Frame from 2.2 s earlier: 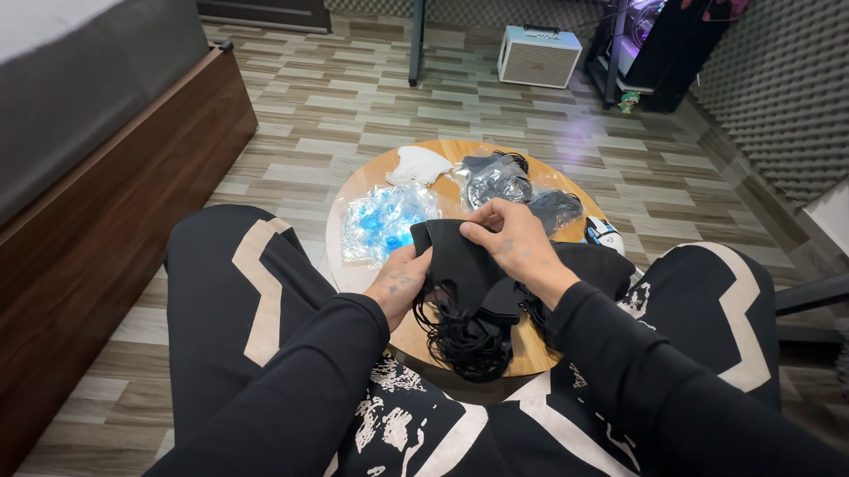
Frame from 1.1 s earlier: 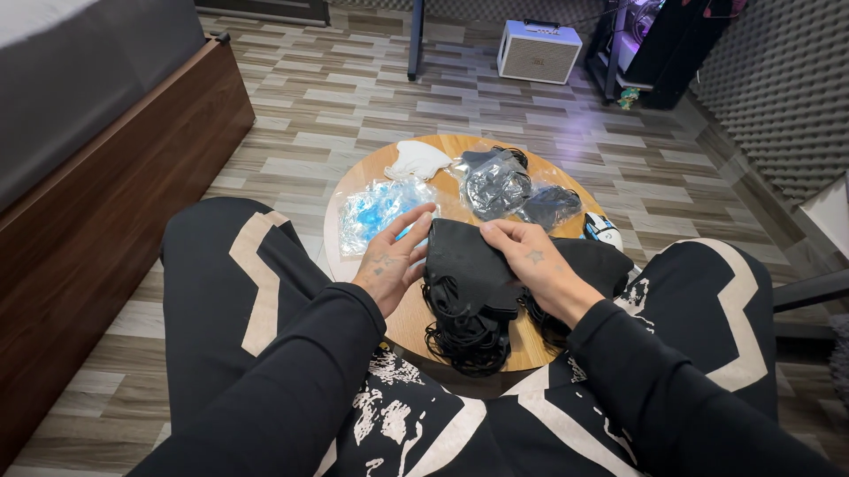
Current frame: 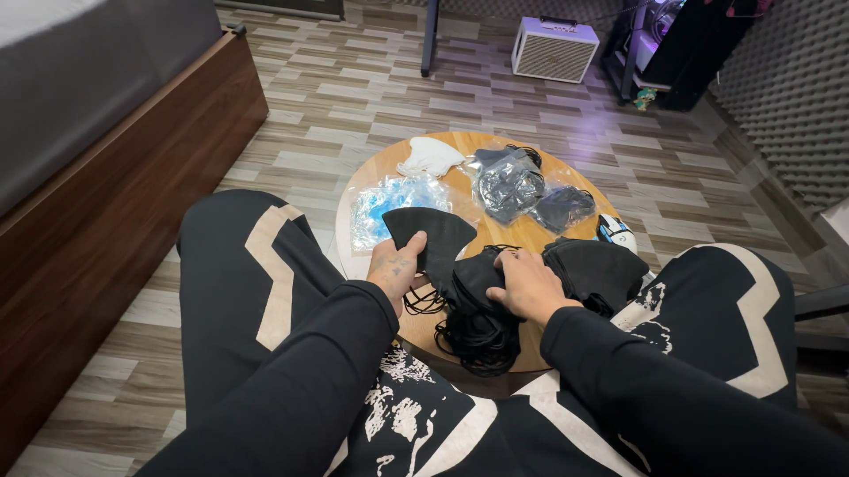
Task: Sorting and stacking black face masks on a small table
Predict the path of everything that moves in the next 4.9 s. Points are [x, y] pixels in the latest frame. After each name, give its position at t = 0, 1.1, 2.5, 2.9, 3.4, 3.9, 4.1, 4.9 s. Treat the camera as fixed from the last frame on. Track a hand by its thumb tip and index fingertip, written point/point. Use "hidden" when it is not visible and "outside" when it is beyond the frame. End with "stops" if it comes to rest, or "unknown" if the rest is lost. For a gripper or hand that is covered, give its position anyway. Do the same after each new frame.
stack of black face masks: [430, 241] [432, 244] [433, 231] [451, 245] [464, 247] [480, 246] [477, 243] [421, 235]
black face mask: [480, 281] [518, 252] [500, 241] [464, 237] hidden hidden hidden hidden
left hand: [426, 228]/[420, 240] [428, 230]/[419, 241] [434, 217]/[431, 237] [454, 227]/[453, 240] [451, 213]/[449, 235] [442, 201]/[449, 200] [438, 196]/[448, 202] [419, 221]/[408, 235]
right hand: [490, 292]/[499, 266] [510, 255]/[520, 251] [527, 219]/[533, 219] [492, 224]/[505, 230] [490, 219]/[492, 232] [509, 228]/[499, 232] [503, 224]/[496, 225] [481, 288]/[491, 263]

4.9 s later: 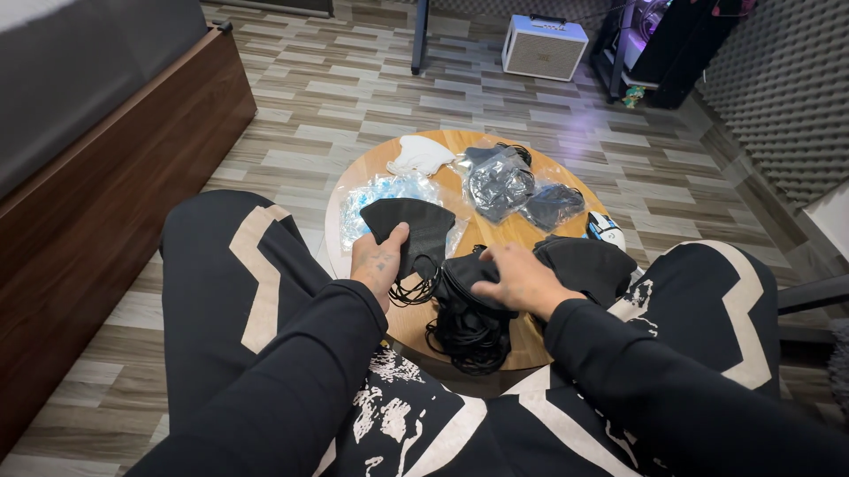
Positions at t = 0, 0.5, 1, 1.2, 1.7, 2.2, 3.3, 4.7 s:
stack of black face masks: [413, 235] [416, 236] [409, 230] [410, 230] [421, 237] [429, 237] [450, 244] [467, 261]
black face mask: [470, 280] [471, 282] [511, 225] [481, 283] [471, 294] [482, 282] [470, 249] hidden
left hand: [411, 221]/[400, 235] [409, 226]/[401, 238] [400, 217]/[394, 230] [404, 218]/[396, 232] [409, 226]/[404, 239] [420, 226]/[412, 238] [454, 212]/[461, 235] [469, 235]/[466, 247]
right hand: [474, 288]/[484, 262] [490, 279]/[493, 270] [540, 203]/[529, 187] [502, 255]/[490, 244] [480, 288]/[484, 262] [492, 266]/[499, 265] [473, 226]/[480, 219] [476, 215]/[472, 222]

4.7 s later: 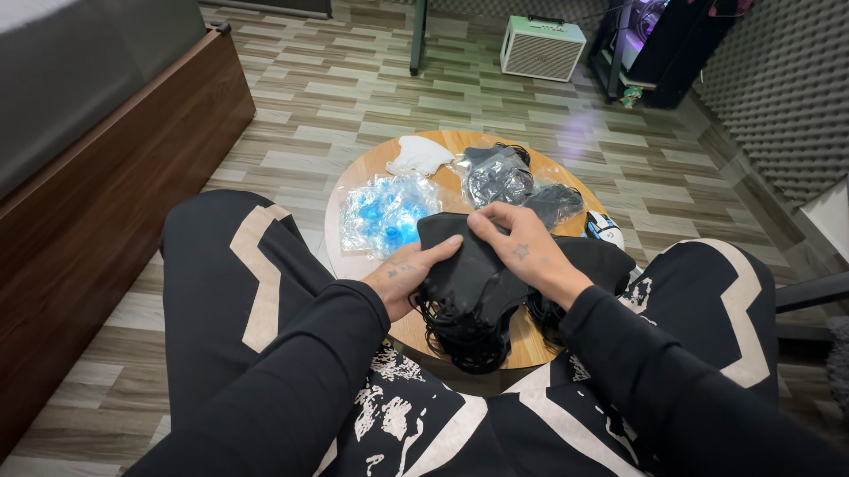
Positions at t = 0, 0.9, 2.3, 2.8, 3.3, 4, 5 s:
stack of black face masks: [464, 261] [433, 239] [456, 254] [467, 260] [468, 261] [455, 247] [433, 239]
black face mask: hidden [473, 288] [473, 261] hidden hidden hidden hidden
left hand: [466, 235]/[463, 247] [427, 221]/[412, 234] [464, 233]/[466, 249] [461, 222]/[457, 238] [444, 214]/[450, 209] [460, 234]/[448, 241] [430, 225]/[426, 234]
right hand: [473, 215]/[470, 222] [484, 290]/[498, 263] [471, 235]/[486, 232] [482, 223]/[479, 227] [486, 225]/[475, 234] [495, 208]/[490, 226] [486, 269]/[492, 255]

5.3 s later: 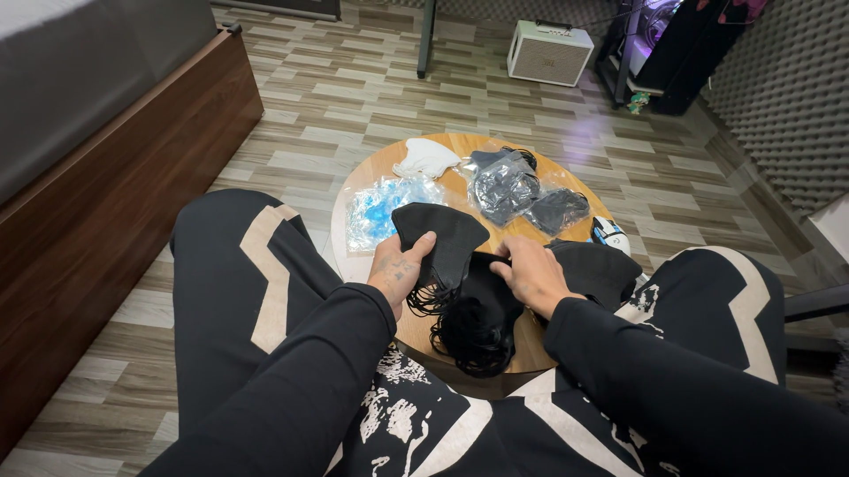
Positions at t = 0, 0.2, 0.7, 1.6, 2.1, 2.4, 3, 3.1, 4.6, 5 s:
stack of black face masks: [442, 241] [445, 241] [437, 230] [469, 256] [476, 256] [470, 257] [474, 255] [468, 248] [437, 232] [440, 227]
black face mask: [488, 288] [494, 282] [546, 231] [479, 257] hidden hidden hidden hidden hidden hidden
black face mask: hidden hidden [489, 286] hidden hidden hidden hidden hidden [556, 242] [480, 261]
left hand: [438, 229]/[433, 238] [440, 229]/[436, 239] [430, 218]/[426, 228] [460, 207]/[478, 242] [446, 202]/[457, 204] [439, 209]/[451, 205] [476, 237]/[477, 249] [466, 232]/[463, 246] [429, 220]/[424, 235] [459, 224]/[455, 241]
right hand: [497, 265]/[503, 262] [501, 255]/[500, 257] [560, 208]/[549, 199] [488, 220]/[500, 217] [511, 222]/[494, 230] [503, 225]/[485, 234] [495, 215]/[481, 218] [507, 206]/[491, 217] [554, 218]/[557, 209] [479, 228]/[477, 214]

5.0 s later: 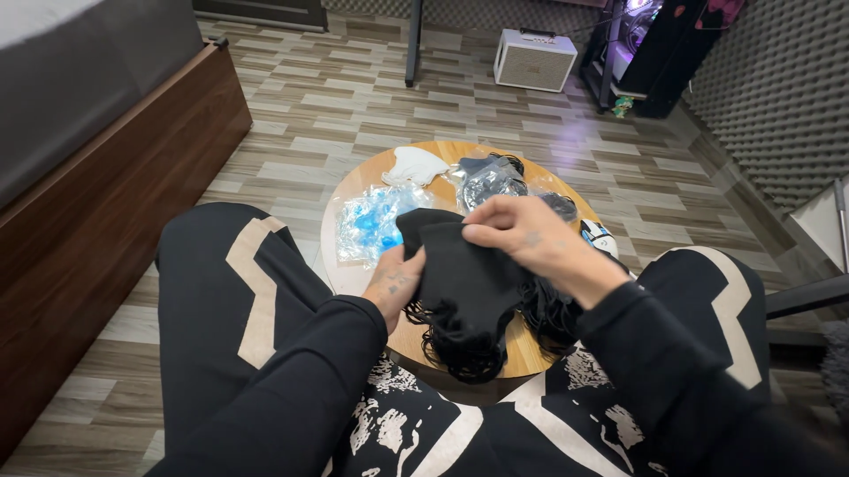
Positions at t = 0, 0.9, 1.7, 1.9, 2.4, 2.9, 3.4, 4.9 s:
stack of black face masks: [427, 236] [449, 254] [457, 259] [454, 261] [417, 250] [425, 253] [422, 243] [462, 260]
black face mask: [472, 301] [472, 301] [472, 301] [472, 301] [472, 301] [472, 301] [535, 248] hidden
left hand: [446, 232]/[443, 249] [443, 228]/[450, 247] [446, 225]/[446, 236] [457, 240]/[443, 251] [414, 238]/[402, 249] [422, 239]/[407, 251] [417, 232]/[411, 245] [444, 217]/[447, 227]
right hand: [464, 236]/[463, 222] [474, 215]/[472, 217] [484, 222]/[472, 227] [479, 224]/[469, 226] [468, 284]/[480, 266] [480, 286]/[491, 266] [546, 225]/[548, 219] [483, 225]/[475, 234]

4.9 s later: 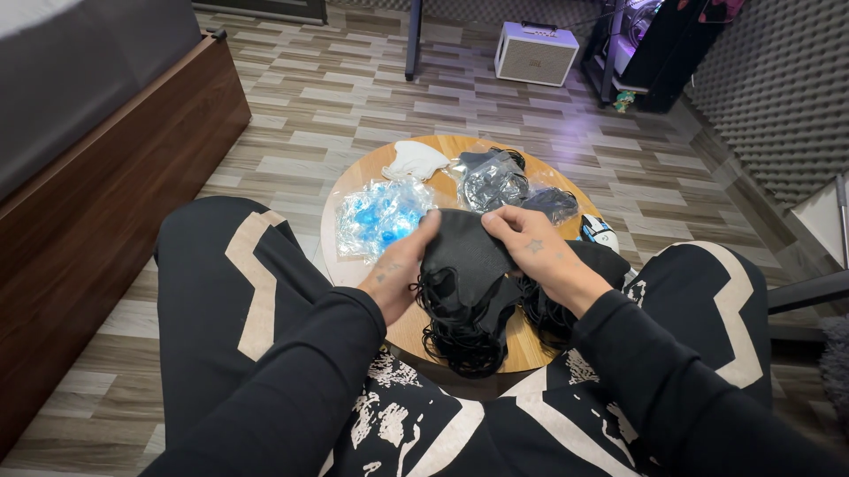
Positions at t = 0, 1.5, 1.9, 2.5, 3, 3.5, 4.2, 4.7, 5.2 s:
stack of black face masks: [463, 256] [426, 246] [426, 245] [416, 230] [448, 252] [461, 253] [464, 260] [454, 260] [430, 252]
black face mask: [472, 299] [472, 299] [474, 286] [477, 247] [461, 251] hidden hidden hidden hidden
left hand: [445, 212]/[449, 223] [421, 232]/[413, 243] [417, 232]/[410, 243] [432, 223]/[425, 238] [437, 207]/[447, 239] [439, 208]/[443, 221] [421, 210]/[439, 209] [449, 240]/[439, 248] [429, 232]/[415, 243]
right hand: [485, 221]/[477, 230] [471, 290]/[484, 265] [480, 259]/[489, 252] [495, 211]/[492, 204] [471, 221]/[480, 217] [480, 212]/[476, 221] [479, 224]/[472, 239] [482, 218]/[484, 243] [478, 294]/[490, 268]

